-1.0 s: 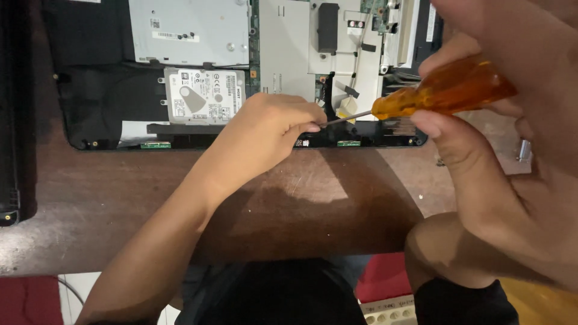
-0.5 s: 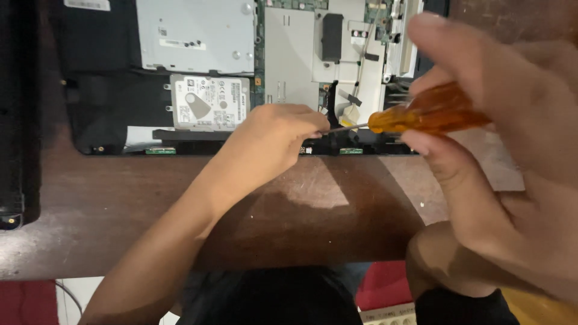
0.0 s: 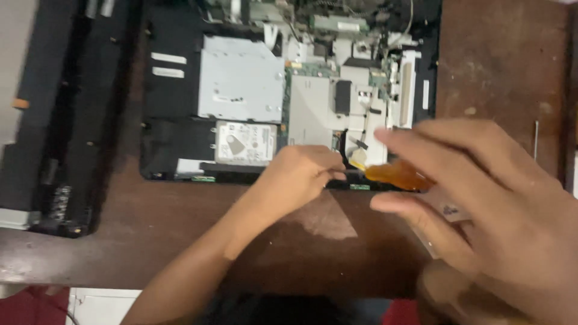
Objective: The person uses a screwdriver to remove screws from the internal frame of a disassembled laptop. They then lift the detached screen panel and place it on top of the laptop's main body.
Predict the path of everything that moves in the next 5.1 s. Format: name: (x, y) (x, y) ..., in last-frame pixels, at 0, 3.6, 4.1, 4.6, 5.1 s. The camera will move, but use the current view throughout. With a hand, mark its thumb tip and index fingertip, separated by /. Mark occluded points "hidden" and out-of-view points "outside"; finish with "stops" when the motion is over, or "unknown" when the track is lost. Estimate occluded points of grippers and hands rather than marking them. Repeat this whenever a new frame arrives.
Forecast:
orange-handled screwdriver: (393, 174) hidden hidden (446, 94) (419, 96)
left hand: (336, 171)/(335, 178) (215, 112)/(223, 99) (213, 105)/(221, 100) (244, 104)/(250, 95) (352, 134)/(359, 137)

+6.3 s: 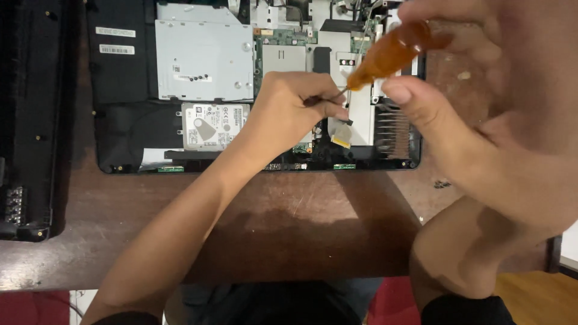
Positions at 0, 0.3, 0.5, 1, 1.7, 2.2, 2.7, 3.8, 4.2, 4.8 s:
orange-handled screwdriver: (377, 63) (371, 54) (382, 66) (378, 73) (402, 76) (390, 84) (472, 92) (486, 94) (483, 87) (469, 78)
left hand: (351, 113)/(333, 111) (344, 105)/(339, 109) (325, 107)/(353, 115) (330, 108)/(357, 110) (177, 89)/(174, 65) (173, 84)/(179, 93) (258, 145)/(259, 135) (217, 150)/(204, 142) (212, 148)/(199, 140) (207, 137)/(193, 135)
right hand: (395, 78)/(408, 11) (398, 87)/(424, 27) (403, 89)/(434, 35) (437, 82)/(402, 13) (419, 54)/(439, 47) (398, 49)/(441, 48) (519, 86)/(499, 69) (493, 112)/(516, 58) (501, 112)/(511, 59) (506, 90)/(496, 55)

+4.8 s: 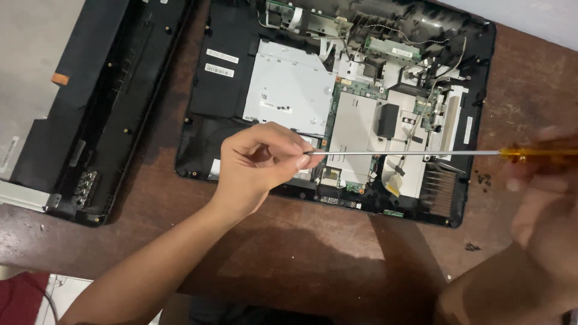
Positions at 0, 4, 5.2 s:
left hand: (305, 162)/(297, 158) (382, 189)/(398, 192) (386, 195)/(410, 185)

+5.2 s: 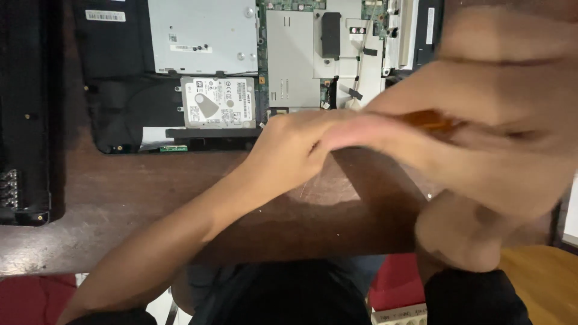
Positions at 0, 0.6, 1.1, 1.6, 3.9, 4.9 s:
orange-handled screwdriver: hidden (376, 137) (427, 121) (447, 93) (498, 98) (367, 24)
left hand: (340, 133)/(360, 115) (274, 86)/(289, 63) (191, 57)/(203, 64) (232, 80)/(233, 62) (282, 121)/(278, 112) (248, 87)/(258, 71)

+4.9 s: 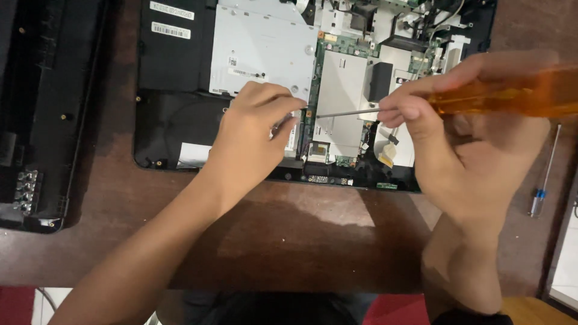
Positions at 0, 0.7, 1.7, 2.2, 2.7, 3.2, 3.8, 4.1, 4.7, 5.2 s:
orange-handled screwdriver: (452, 102) (432, 85) (392, 84) (388, 89) (393, 73) (378, 94) (386, 85) (382, 77) (382, 93) (410, 64)
left hand: (290, 118)/(304, 106) (284, 118)/(305, 110) (306, 111)/(310, 115) (311, 117)/(319, 104) (284, 121)/(310, 111) (291, 118)/(308, 115) (314, 116)/(319, 108) (310, 110)/(320, 105) (305, 111)/(324, 108) (292, 110)/(323, 110)
right hand: (405, 92)/(447, 79) (384, 78)/(418, 67) (343, 94)/(345, 101) (329, 95)/(343, 99) (342, 89)/(333, 87) (328, 104)/(323, 96) (313, 100)/(334, 101) (331, 103)/(319, 89) (344, 127)/outside (330, 63)/(383, 49)

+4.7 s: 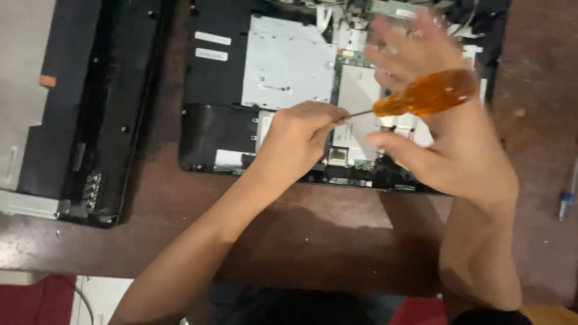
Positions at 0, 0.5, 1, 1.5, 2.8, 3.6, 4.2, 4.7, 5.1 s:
orange-handled screwdriver: (402, 103) (427, 79) (431, 84) (436, 90) (423, 83) (479, 168) (474, 184) (464, 190) (466, 199)
left hand: (330, 121)/(348, 118) (317, 121)/(346, 120) (325, 124)/(336, 130) (324, 114)/(345, 104) (296, 100)/(305, 96) (307, 144)/(307, 135) (314, 152)/(314, 153) (310, 153)/(313, 160) (317, 155)/(316, 162)
right hand: (369, 134)/(417, 20) (357, 81)/(403, 67) unknown

